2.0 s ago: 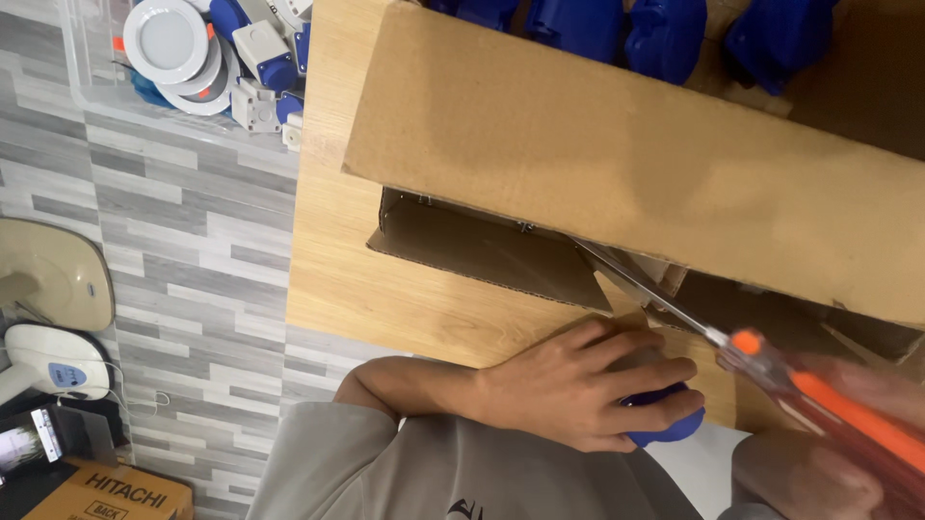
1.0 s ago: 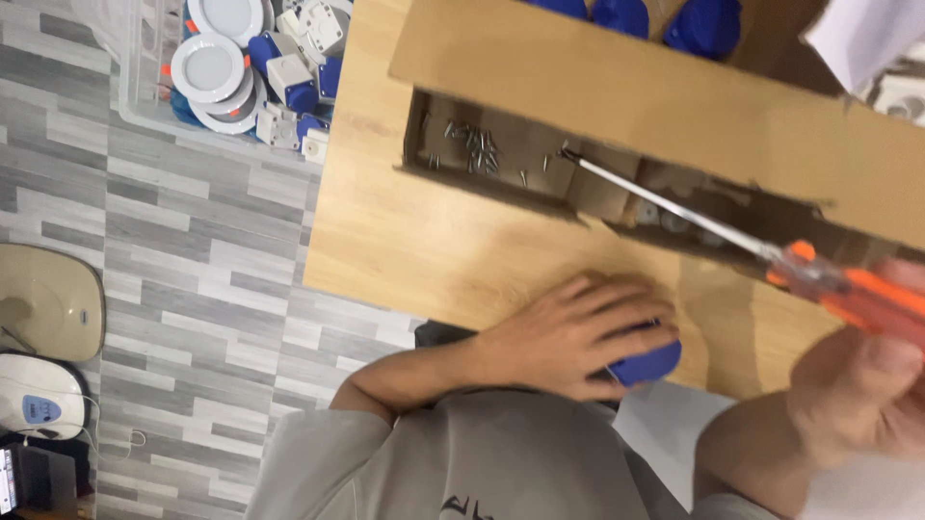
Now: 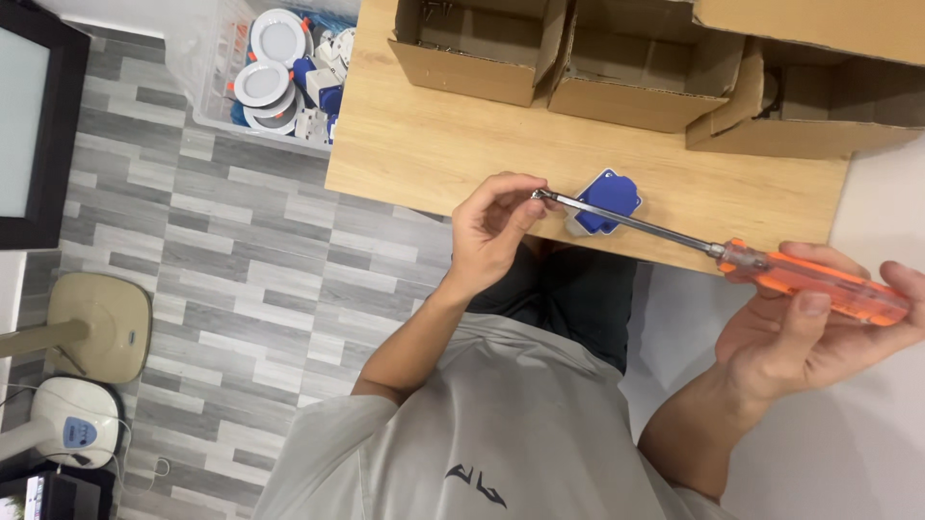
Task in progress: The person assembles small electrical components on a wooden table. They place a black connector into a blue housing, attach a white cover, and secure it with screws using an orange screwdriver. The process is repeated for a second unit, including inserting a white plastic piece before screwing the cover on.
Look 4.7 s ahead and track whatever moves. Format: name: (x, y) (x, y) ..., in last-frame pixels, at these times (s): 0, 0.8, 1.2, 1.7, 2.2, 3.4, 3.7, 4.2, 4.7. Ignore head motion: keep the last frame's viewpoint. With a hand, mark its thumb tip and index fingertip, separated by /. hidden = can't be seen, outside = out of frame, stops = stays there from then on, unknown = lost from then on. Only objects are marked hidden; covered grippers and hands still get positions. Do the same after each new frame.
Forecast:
orange screwdriver: (737, 259) (826, 292) (820, 256) (795, 211) (753, 188) (737, 201) (733, 203) (730, 201) (740, 198)
small metal screw: (538, 194) (585, 250) (623, 236) (635, 212) (638, 209) (633, 218) (632, 218) (638, 218) (641, 218)
left hand: (538, 205)/(541, 187) (598, 269)/(604, 228) (576, 243)/(631, 191) (614, 239)/(629, 182) (615, 250)/(629, 174) (614, 253)/(629, 181) stops
right hand: (820, 285)/(896, 270) outside/(902, 270) outside/(924, 218) (887, 209)/(878, 173) (791, 198)/outside (710, 175)/(858, 120) (716, 188)/(850, 112) (707, 196)/(839, 117) (772, 214)/(863, 109)

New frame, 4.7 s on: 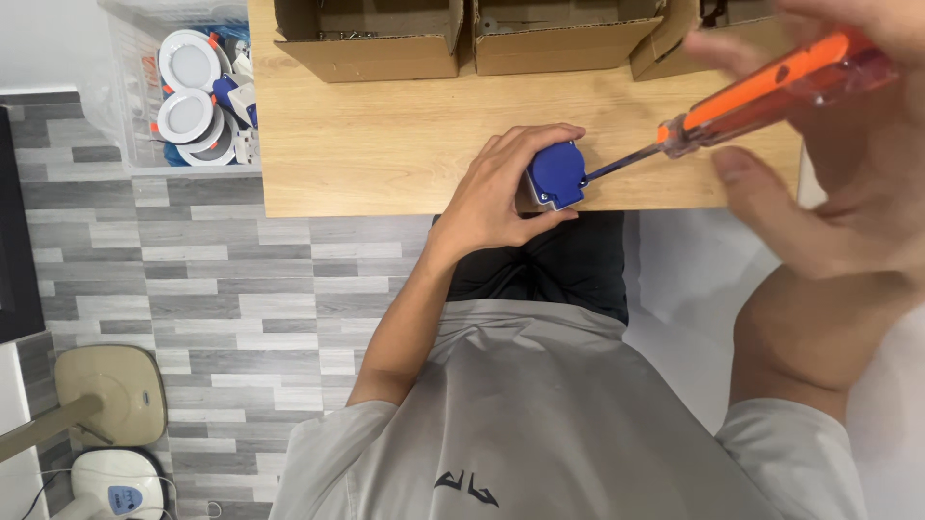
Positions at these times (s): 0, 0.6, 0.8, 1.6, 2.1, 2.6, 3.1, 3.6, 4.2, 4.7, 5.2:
orange screwdriver: (682, 136) (676, 144) (674, 150) (678, 146) (670, 164) (684, 141) (661, 155) (725, 143) (657, 227) (630, 241) (625, 250)
assembled blue and white socket: (555, 175) (554, 176) (555, 175) (555, 176) (555, 176) (558, 176) (557, 176) (557, 179) (566, 205) (578, 215) (560, 227)
small metal screw: (582, 182) (586, 182) (592, 182) (600, 180) (608, 179) (629, 180) (619, 181) (588, 176) hidden hidden hidden
left hand: (579, 216)/(576, 137) (582, 217)/(578, 138) (582, 215)/(580, 138) (580, 216)/(577, 138) (579, 215)/(580, 137) (584, 215)/(581, 139) (584, 215)/(580, 139) (590, 222)/(572, 142) (574, 221)/(561, 162) (580, 255)/(583, 209) (571, 264)/(564, 184)
right hand: (723, 145)/(796, 1) (627, 152)/(757, 21) (616, 202)/(741, 46) (611, 116)/(694, 51) (691, 180)/(695, 101) (680, 196)/(708, 42) (649, 196)/(710, 74) (718, 95)/(890, 57) (656, 182)/(639, 164) (615, 223)/(595, 170) (574, 263)/(597, 189)

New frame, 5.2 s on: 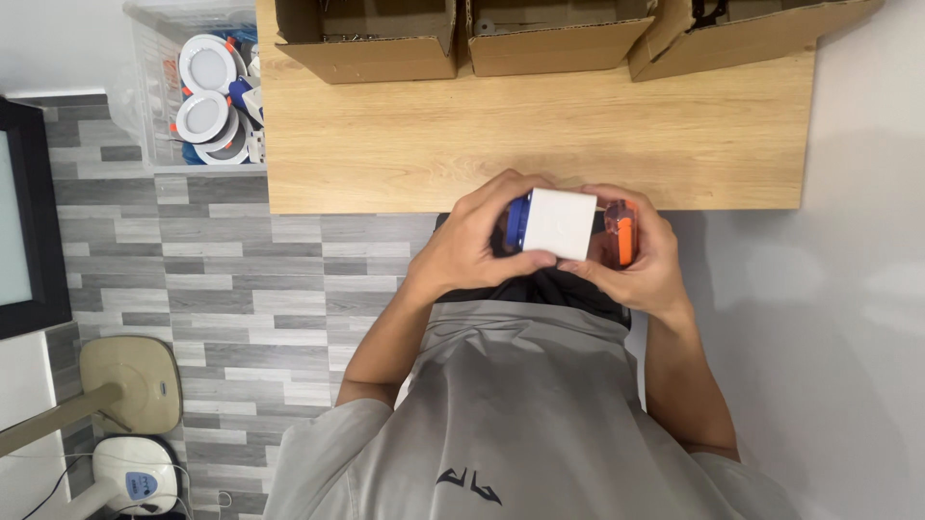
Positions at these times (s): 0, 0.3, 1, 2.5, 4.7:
orange screwdriver: (619, 248) (618, 246) (611, 257) (611, 240) (631, 106)
left hand: (560, 260)/(555, 182) (555, 272)/(560, 204) (549, 251)/(543, 172) (542, 244)/(549, 213) unknown
right hand: (568, 261)/(592, 188) (590, 265)/(588, 185) (564, 269)/(588, 198) (585, 253)/(591, 168) (569, 133)/(568, 110)

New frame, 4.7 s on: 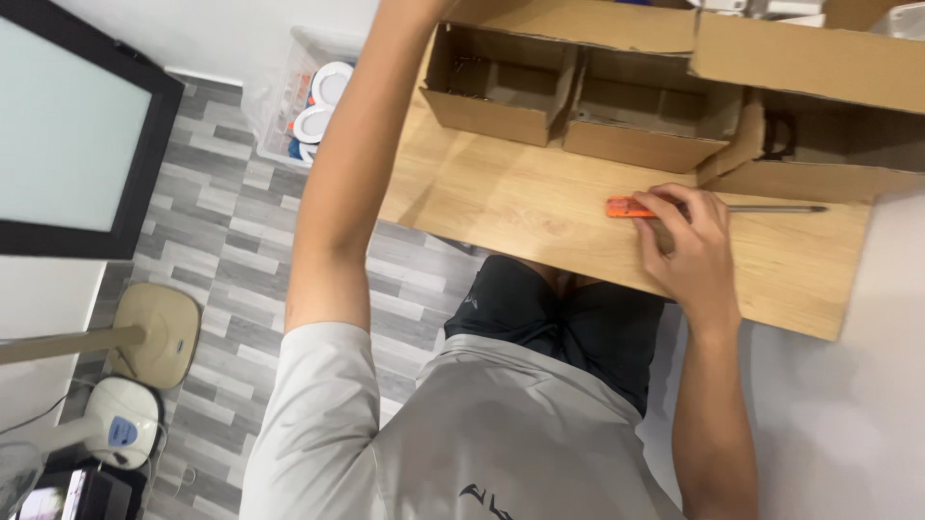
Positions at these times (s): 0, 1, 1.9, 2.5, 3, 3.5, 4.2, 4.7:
blue socket cover with black connector: hidden (601, 36) (607, 249) stops
thin black rubber gasket: hidden hidden hidden hidden (814, 157) (639, 248) (616, 240) (614, 241)
right hand: (635, 217)/(639, 198) (720, 193)/(724, 186) unknown

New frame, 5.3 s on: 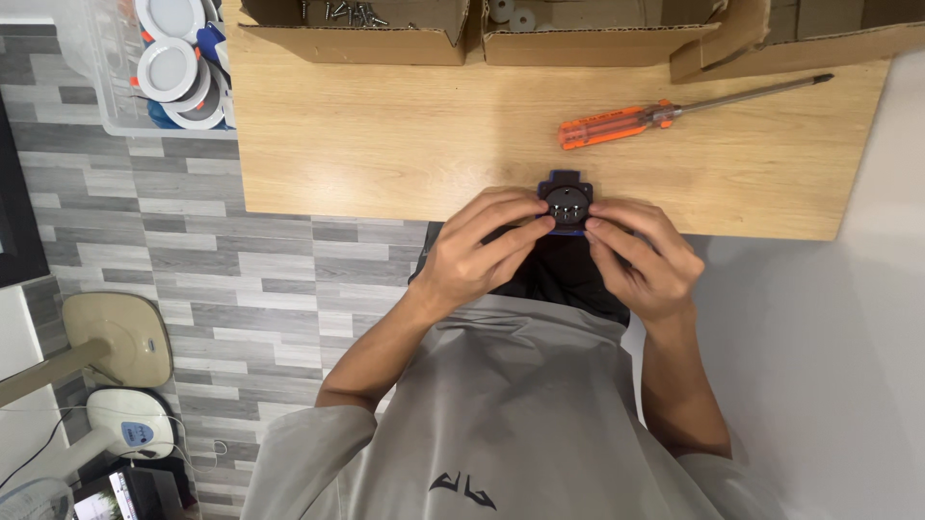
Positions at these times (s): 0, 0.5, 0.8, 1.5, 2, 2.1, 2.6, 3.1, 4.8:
blue socket cover with black connector: (567, 207) (567, 206) (567, 207) (570, 212) (565, 222) (563, 224) (558, 218) (560, 209) (525, 163)
thin black rubber gasket: (567, 199) (567, 200) (567, 201) (570, 207) (565, 221) (563, 222) (558, 218) (560, 210) (529, 166)
left hand: (545, 223)/(556, 223) (546, 224)/(558, 224) (544, 223)/(554, 225) (533, 236)/(549, 238) (566, 255)/(570, 185) (565, 252)/(574, 183) (559, 242)/(558, 190) (568, 254)/(556, 178) (494, 150)/(499, 153)
right hand: (588, 220)/(588, 221) (589, 217)/(586, 215) (584, 219)/(582, 219) (594, 224)/(581, 228) (614, 219)/(607, 207) (613, 214)/(606, 198) (590, 200)/(589, 196) (586, 207)/(601, 197) outside

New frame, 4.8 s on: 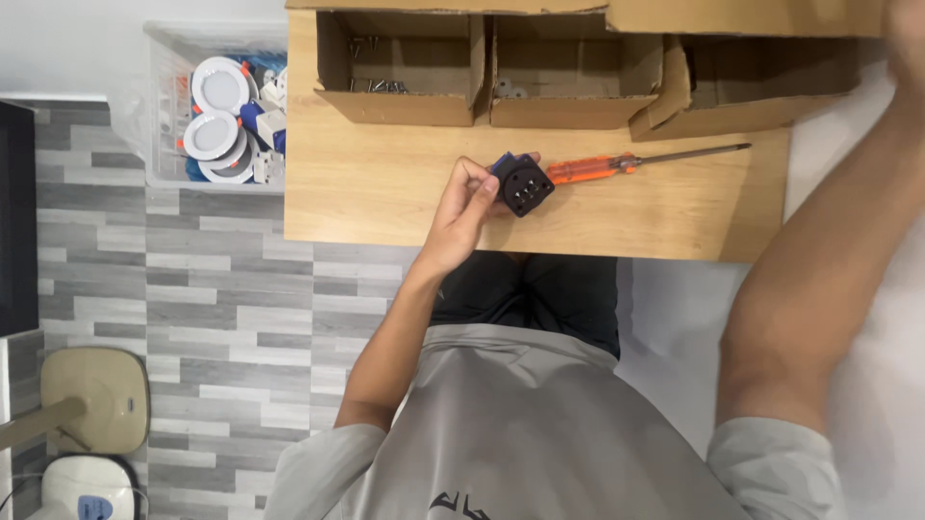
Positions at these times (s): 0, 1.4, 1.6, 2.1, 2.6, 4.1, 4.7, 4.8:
blue socket cover with black connector: (522, 183) (523, 215) (531, 218) (563, 217) (562, 221) (559, 221) stops
thin black rubber gasket: (525, 186) (527, 216) (536, 217) hidden hidden hidden hidden hidden
left hand: (498, 173)/(501, 177) (540, 255)/(516, 178) (546, 257)/(527, 180) (577, 253)/(569, 204) (579, 266)/(569, 213) (571, 203)/(562, 170) (536, 127)/(535, 121) (534, 133)/(535, 131)
right hand: outside/(871, 26) (561, 249)/(568, 245) (572, 254)/(590, 223) (562, 248)/(582, 193) (562, 250)/(581, 198) (552, 256)/(583, 204) (558, 267)/(590, 188) (577, 246)/(601, 180)

